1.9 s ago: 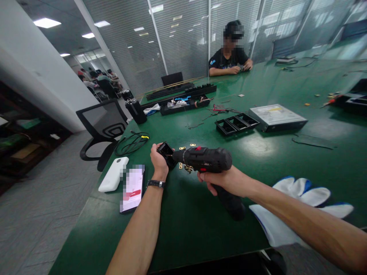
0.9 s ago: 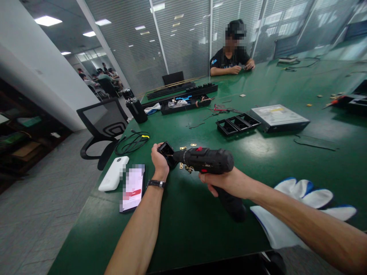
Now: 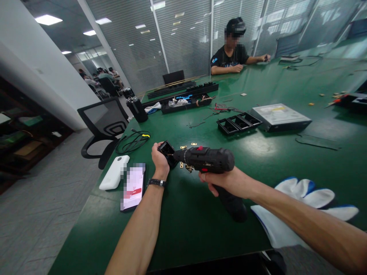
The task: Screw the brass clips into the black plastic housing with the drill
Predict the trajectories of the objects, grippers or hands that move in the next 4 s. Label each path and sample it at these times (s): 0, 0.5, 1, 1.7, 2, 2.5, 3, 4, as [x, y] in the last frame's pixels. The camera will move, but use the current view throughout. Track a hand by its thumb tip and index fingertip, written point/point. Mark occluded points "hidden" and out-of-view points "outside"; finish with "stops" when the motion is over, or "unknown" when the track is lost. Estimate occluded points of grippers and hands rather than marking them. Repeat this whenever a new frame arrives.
right hand: [202, 181]/[191, 170] [202, 180]/[198, 179] [201, 181]/[192, 174] [202, 180]/[196, 176] [202, 181]/[192, 172] [201, 181]/[191, 170] [201, 181]/[190, 168] [201, 182]/[194, 174]

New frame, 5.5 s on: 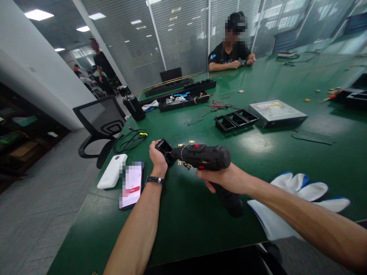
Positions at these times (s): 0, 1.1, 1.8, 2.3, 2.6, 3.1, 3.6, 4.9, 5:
right hand: [198, 177]/[189, 167] [198, 177]/[186, 159] [198, 177]/[186, 160] [199, 177]/[187, 159] [199, 177]/[187, 164] [200, 178]/[192, 174] [200, 178]/[200, 180] [199, 177]/[187, 161] [199, 177]/[187, 162]

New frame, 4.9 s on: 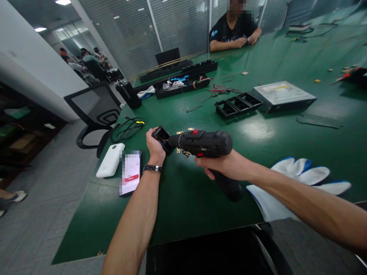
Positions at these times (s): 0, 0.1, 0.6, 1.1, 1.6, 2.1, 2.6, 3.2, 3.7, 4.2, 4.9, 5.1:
right hand: [197, 164]/[184, 148] [197, 165]/[185, 150] [197, 165]/[189, 160] [196, 164]/[184, 147] [197, 165]/[185, 150] [198, 165]/[190, 158] [198, 165]/[190, 158] [198, 166]/[190, 160] [199, 166]/[195, 161] [200, 165]/[197, 163] stops

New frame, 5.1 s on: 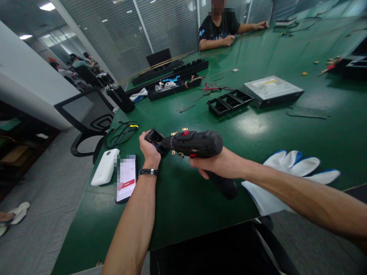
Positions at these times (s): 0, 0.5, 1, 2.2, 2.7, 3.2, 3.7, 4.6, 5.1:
right hand: [194, 166]/[192, 165] [193, 167]/[191, 165] [192, 167]/[189, 164] [193, 168]/[183, 159] [193, 168]/[183, 160] [193, 168]/[185, 162] [193, 168]/[188, 165] [191, 170]/[180, 159] [191, 169]/[184, 162]

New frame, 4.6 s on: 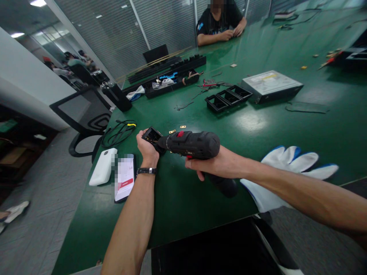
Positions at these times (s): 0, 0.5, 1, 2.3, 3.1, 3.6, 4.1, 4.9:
right hand: [188, 169]/[178, 158] [188, 168]/[181, 160] [190, 166]/[190, 166] [191, 166]/[191, 165] [191, 166]/[190, 165] [191, 166]/[192, 167] [191, 166]/[191, 166] [190, 166]/[183, 160]

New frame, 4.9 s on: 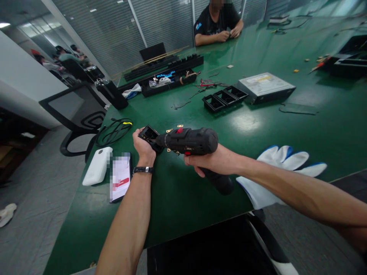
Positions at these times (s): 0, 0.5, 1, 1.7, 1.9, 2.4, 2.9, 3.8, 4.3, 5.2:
black cordless drill: [197, 144] [198, 143] [190, 143] [191, 142] [189, 143] [192, 137] [190, 146] [188, 152] [187, 153] [187, 155]
right hand: [188, 165]/[181, 159] [185, 164]/[178, 157] [180, 166]/[167, 155] [181, 162]/[174, 157] [181, 163]/[183, 161] [183, 158]/[180, 154] [187, 165]/[179, 155] [187, 168]/[168, 147] [187, 169]/[167, 145] [187, 169]/[168, 149]

